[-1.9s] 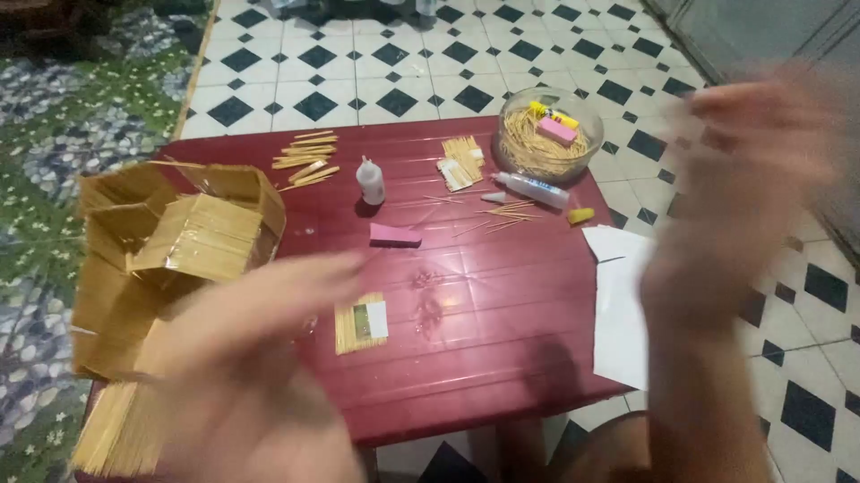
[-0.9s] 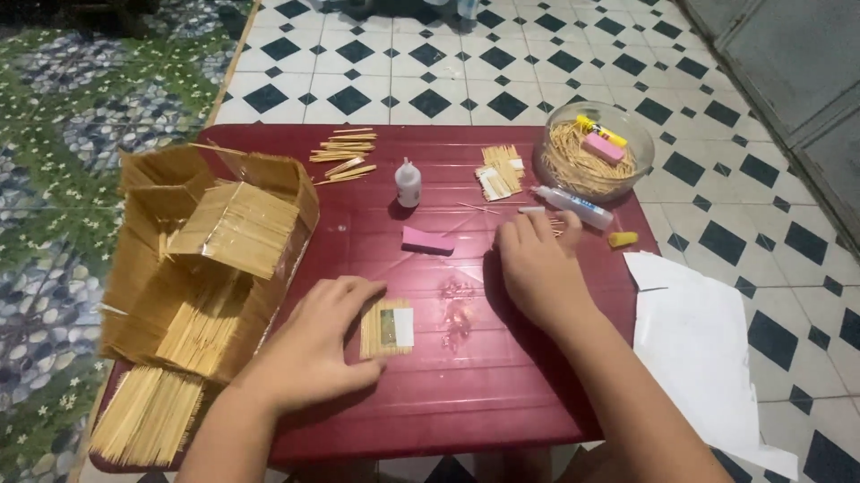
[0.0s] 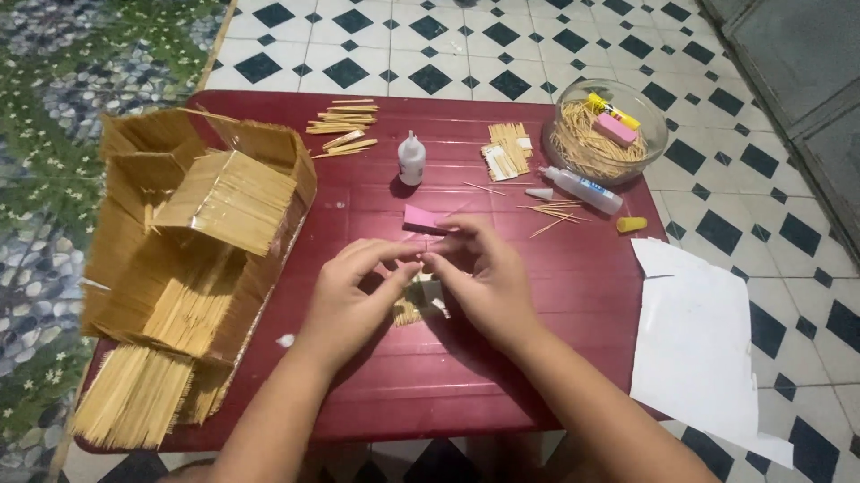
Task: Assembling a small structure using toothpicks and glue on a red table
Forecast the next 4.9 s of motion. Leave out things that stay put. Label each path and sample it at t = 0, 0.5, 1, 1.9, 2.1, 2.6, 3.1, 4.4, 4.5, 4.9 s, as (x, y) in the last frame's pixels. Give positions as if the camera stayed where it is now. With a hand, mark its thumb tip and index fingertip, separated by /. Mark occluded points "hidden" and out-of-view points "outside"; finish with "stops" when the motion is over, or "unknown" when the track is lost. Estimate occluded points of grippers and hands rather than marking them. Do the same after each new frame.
pink sanding block: (426, 220) (426, 220) (437, 204) (439, 206) (409, 234) (416, 241) (456, 193) (434, 228) (418, 237) (446, 226)
single toothpick: (419, 259) (415, 246) (393, 242) stops
left hand: (419, 272)/(422, 250) (401, 267)/(414, 249) (374, 248)/(385, 239) (375, 256)/(394, 253) (374, 256)/(392, 255) (375, 256)/(392, 252) (372, 252)/(389, 252) (377, 258)/(390, 246) (378, 255)/(388, 247) (373, 250)/(374, 253)
right hand: (426, 258)/(436, 224) (451, 226)/(446, 208) (454, 225)/(447, 203) (454, 236)/(458, 216) (429, 253)/(425, 232) (432, 257)/(424, 233) (466, 225)/(460, 197) (443, 245)/(439, 215) (435, 249)/(427, 219) (469, 243)/(458, 217)

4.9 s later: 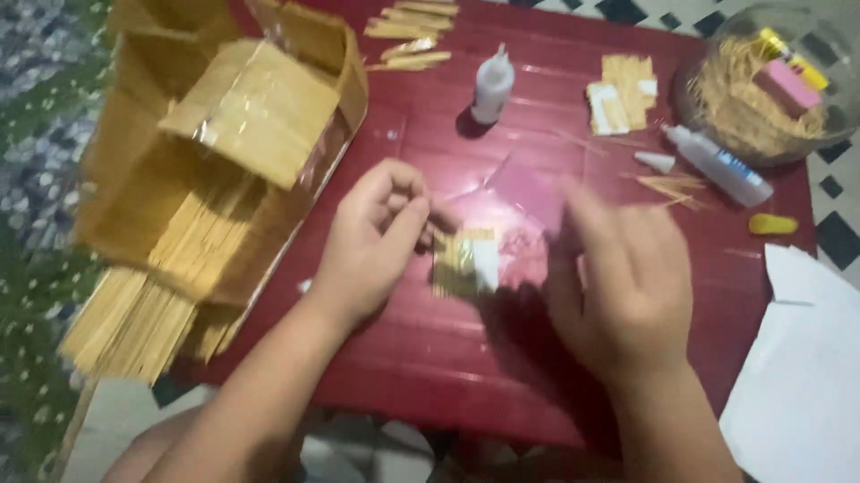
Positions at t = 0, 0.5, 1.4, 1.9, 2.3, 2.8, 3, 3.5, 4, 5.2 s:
pink sanding block: (528, 189) (570, 163) (523, 170) (500, 173) (513, 171) (571, 146) (534, 161) (504, 175) (492, 168) (481, 174)
left hand: (426, 204)/(426, 209) (427, 212)/(432, 204) (451, 200)/(439, 151) (458, 177)/(477, 183) (453, 183)/(473, 183) (456, 183)/(479, 183) (460, 201)/(487, 192) (463, 199)/(479, 194) (459, 199)/(470, 205) (456, 196)/(471, 187)
right hand: (563, 225)/(558, 184) (583, 204)/(593, 164) (555, 216)/(560, 188) (546, 213)/(535, 162) (535, 214)/(542, 155) (573, 198)/(592, 150) (542, 193)/(555, 141) (515, 212)/(538, 162) (517, 211)/(515, 158) (476, 220)/(503, 158)

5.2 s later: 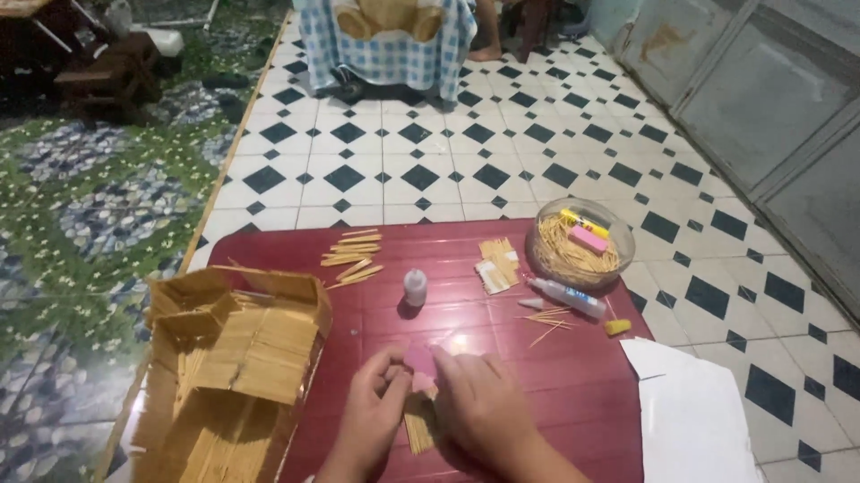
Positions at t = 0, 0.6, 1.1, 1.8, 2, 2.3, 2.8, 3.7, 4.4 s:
pink sanding block: (422, 360) (425, 354) (431, 355) (431, 350) (421, 360) (422, 361) (448, 340) (451, 339) (421, 364)
left hand: (409, 372)/(418, 363) (420, 372)/(432, 372) (417, 373)/(428, 373) (417, 371)/(427, 376) (421, 369)/(433, 368) (422, 372)/(439, 361) (417, 371)/(431, 363) (412, 376)/(424, 369) (419, 381)/(431, 372)
right hand: (426, 390)/(432, 347) (443, 374)/(436, 348) (448, 376)/(442, 346) (451, 364)/(443, 341) (446, 379)/(434, 350) (447, 379)/(435, 351) (461, 362)/(459, 332) (465, 367)/(466, 338) (453, 377)/(444, 350)

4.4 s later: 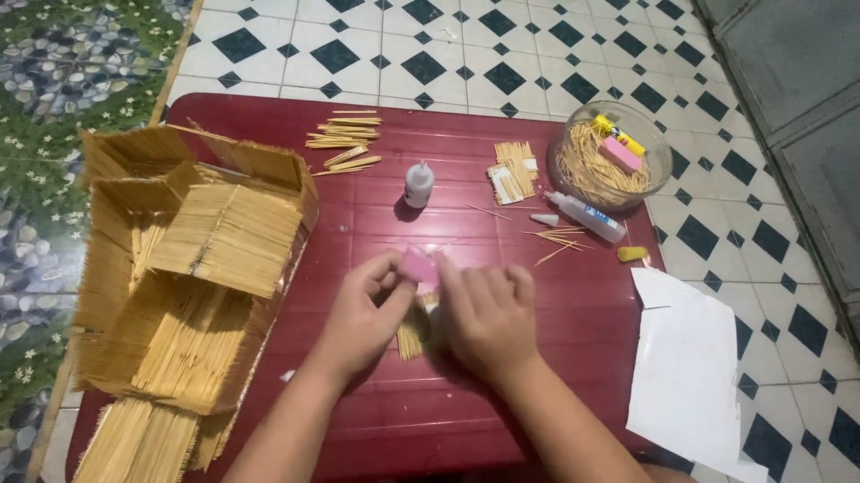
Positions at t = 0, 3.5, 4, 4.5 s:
single toothpick: hidden (414, 264) (416, 258) (430, 256)
left hand: (418, 286)/(432, 278) (402, 269)/(409, 262) (399, 269)/(408, 273) (403, 268)/(411, 274)

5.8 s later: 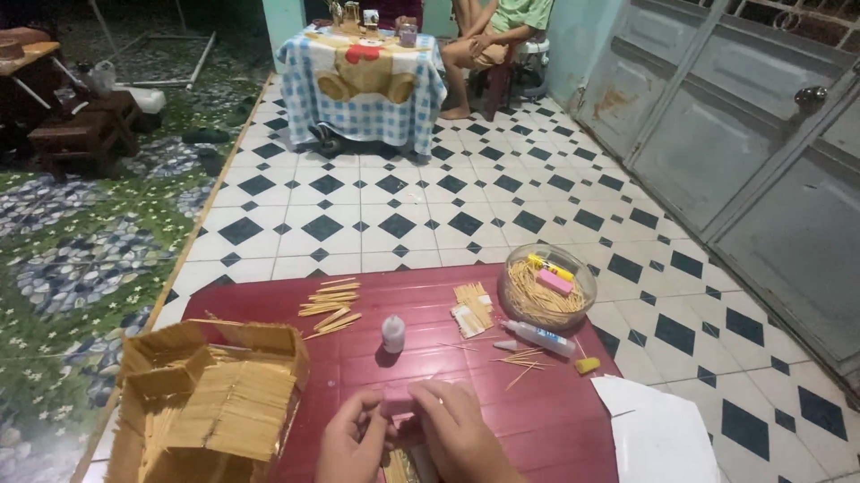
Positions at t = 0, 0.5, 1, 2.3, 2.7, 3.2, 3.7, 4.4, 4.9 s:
pink sanding block: (399, 402) (409, 389) (424, 379) (416, 380) (420, 379) (417, 382) (419, 381) (399, 401) (432, 372)
single toothpick: hidden hidden hidden (401, 404) (372, 399) hidden hidden hidden (399, 411)
left hand: (386, 411)/(396, 403) (388, 408)/(398, 405) (386, 409)/(400, 400) (397, 411)/(399, 416) (370, 396)/(381, 396) (381, 409)/(392, 406) (376, 413)/(390, 408) (380, 414)/(393, 411) (384, 417)/(396, 417)
right hand: (417, 415)/(416, 386) (423, 413)/(418, 383) (432, 406)/(428, 380) (426, 404)/(424, 380) (430, 409)/(423, 382) (434, 407)/(427, 385) (427, 406)/(431, 387) (424, 418)/(423, 391) (429, 405)/(436, 375)

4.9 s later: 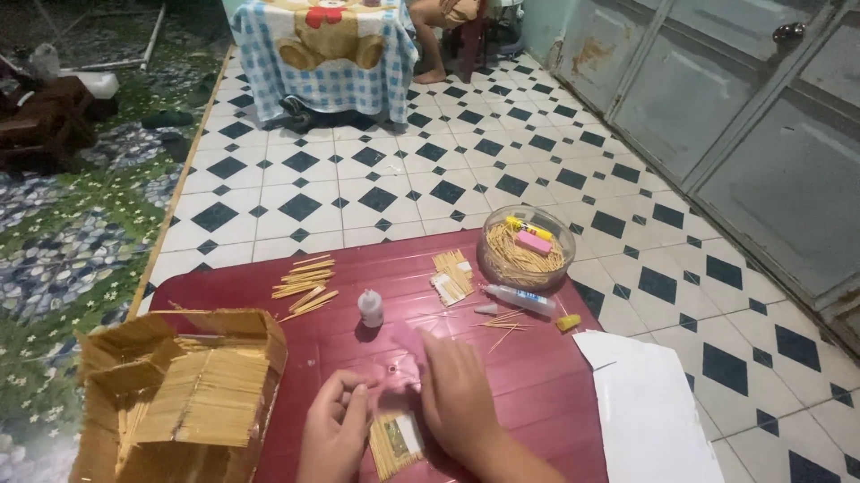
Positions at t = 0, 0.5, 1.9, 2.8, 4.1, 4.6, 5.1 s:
single toothpick: (380, 384) (391, 369) (380, 384) (377, 397) (365, 442) stops
left hand: (365, 390)/(378, 390) (373, 389)/(378, 392) (375, 388)/(378, 397) (345, 376)/(359, 366) stops
right hand: (408, 375)/(414, 344) (411, 371)/(407, 338) (382, 421)/(371, 355) (389, 427)/(380, 354) outside/(381, 419) stops

